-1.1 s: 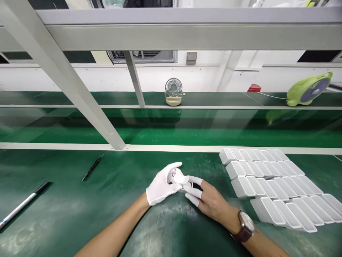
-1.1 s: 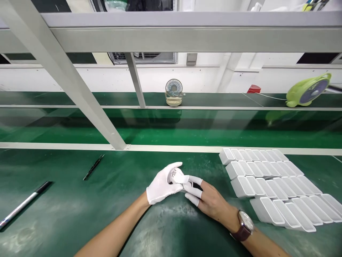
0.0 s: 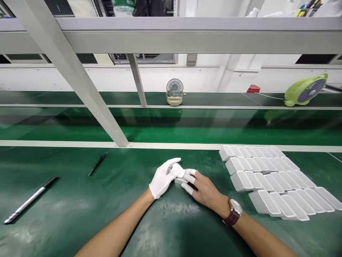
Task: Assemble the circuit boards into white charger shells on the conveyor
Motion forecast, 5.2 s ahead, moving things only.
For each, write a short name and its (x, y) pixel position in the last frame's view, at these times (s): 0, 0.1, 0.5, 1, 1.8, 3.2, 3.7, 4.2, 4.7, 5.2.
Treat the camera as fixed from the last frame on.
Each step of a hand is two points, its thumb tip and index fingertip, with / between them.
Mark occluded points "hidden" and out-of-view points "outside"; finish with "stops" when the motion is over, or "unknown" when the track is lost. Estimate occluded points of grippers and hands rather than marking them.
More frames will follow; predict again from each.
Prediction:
white charger with plug cap: (180, 176) (181, 175) (185, 174) (185, 176) (190, 175) (182, 168) (185, 168) (190, 173) stops
left hand: (179, 169)/(180, 160) (180, 169)/(180, 159) (192, 187)/(186, 162) (192, 187)/(185, 164) (189, 184)/(187, 165) (186, 177)/(182, 170) (182, 167)/(189, 174) (184, 168)/(197, 183) (184, 168)/(199, 182) (186, 176)/(185, 170)
right hand: (186, 185)/(181, 173) (186, 184)/(181, 173) (192, 172)/(186, 169) (191, 173)/(182, 173) (193, 171)/(186, 172) (190, 179)/(189, 163) (195, 178)/(194, 164) (200, 178)/(197, 161) (200, 180)/(197, 163) (191, 182)/(190, 175)

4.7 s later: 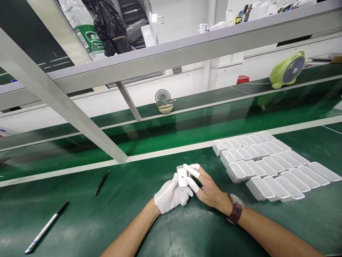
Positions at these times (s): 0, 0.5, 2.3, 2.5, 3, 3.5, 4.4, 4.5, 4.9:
white charger with plug cap: (182, 177) (185, 175) (181, 170) (169, 169) (160, 178) (166, 181) (169, 185) stops
black tweezers: (103, 182) (103, 182) (195, 165) (193, 166) (194, 178) (201, 186) (204, 190) (202, 187) (200, 193)
left hand: (177, 172)/(193, 182) (181, 179)/(180, 173) (192, 173)/(184, 164) (174, 163)/(171, 161) (158, 169)/(167, 172) (162, 170)/(174, 176) (164, 171)/(175, 178) (163, 171)/(175, 176) (165, 174)/(173, 178)
right hand: (190, 180)/(184, 164) (188, 184)/(187, 177) (196, 175)/(190, 173) (199, 173)/(193, 169) (187, 186)/(181, 182) (186, 192)/(182, 184) (189, 193)/(186, 190) (188, 192)/(183, 187) (188, 199)/(182, 192)

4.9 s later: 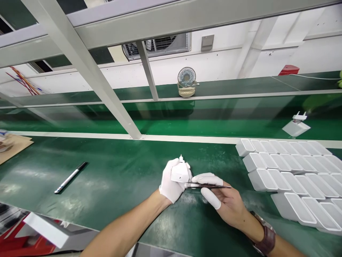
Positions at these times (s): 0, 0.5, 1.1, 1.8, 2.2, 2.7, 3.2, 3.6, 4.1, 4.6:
white charger with plug cap: (180, 172) (182, 174) (183, 174) (183, 174) (183, 177) (181, 171) (181, 169) (182, 164) (175, 125) (141, 125)
black tweezers: (209, 186) (209, 188) (209, 189) (208, 190) (207, 190) (214, 183) (212, 183) (203, 188) (197, 197) (196, 188)
left hand: (179, 159)/(187, 166) (184, 162)/(189, 166) (185, 163)/(190, 168) (184, 167)/(189, 170) (189, 170)/(191, 171) (179, 156)/(185, 162) (177, 155)/(185, 161) (176, 151)/(180, 154) (182, 130)/(176, 127) (165, 128)/(155, 121)
right hand: (203, 192)/(197, 183) (203, 192)/(198, 185) (202, 192)/(196, 185) (200, 195)/(193, 187) (200, 193)/(192, 186) (206, 187)/(203, 180) (204, 187)/(201, 178) (200, 191)/(197, 184) (198, 193)/(186, 181) (199, 184)/(187, 172)

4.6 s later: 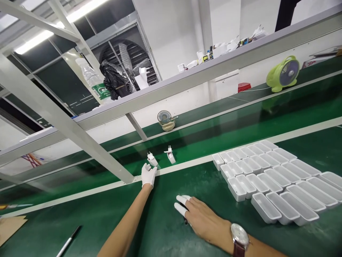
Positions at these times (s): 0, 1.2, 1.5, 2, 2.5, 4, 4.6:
black tweezers: (186, 221) (146, 201) (117, 210) (114, 210) (116, 203) (116, 200) (116, 200)
left hand: (156, 166)/(147, 162) (143, 208)/(146, 205) (115, 215)/(117, 214) (112, 211)/(115, 210) (115, 209)/(120, 202) (114, 213)/(119, 206) (112, 213)/(118, 206)
right hand: (189, 215)/(175, 204) (196, 207)/(184, 196) (195, 209)/(184, 197) (195, 211)/(185, 201) (195, 219)/(182, 209) unknown

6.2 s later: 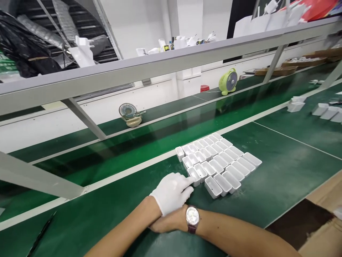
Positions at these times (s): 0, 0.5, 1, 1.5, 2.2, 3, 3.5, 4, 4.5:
empty white charger shell: (180, 153) (177, 152) (174, 150) (186, 183) (137, 200) (126, 193) (126, 195) (126, 196) (123, 199)
left hand: (192, 188)/(195, 185) (179, 158)/(176, 145) (178, 154)/(179, 145) (188, 190)/(180, 193) (146, 208)/(139, 180) (131, 193)/(129, 181) (131, 199)/(129, 185) (130, 199)/(130, 185) (123, 194)/(124, 183)
right hand: (149, 219)/(149, 223) (147, 222)/(150, 219) (147, 220)/(150, 218) (150, 226)/(151, 226) (154, 213)/(155, 211) (151, 216)/(145, 214) (149, 216)/(143, 213) unknown

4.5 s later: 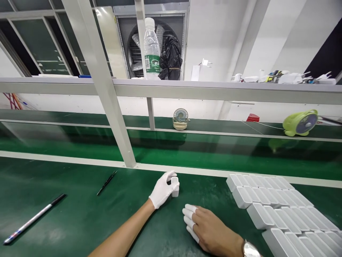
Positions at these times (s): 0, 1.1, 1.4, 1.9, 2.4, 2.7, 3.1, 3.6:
left hand: (178, 181)/(176, 172) (178, 186)/(177, 173) (182, 189)/(181, 177) (181, 192)/(178, 174) (181, 184)/(176, 168) (168, 170)/(172, 165) (180, 186)/(176, 172) (179, 186)/(174, 170)

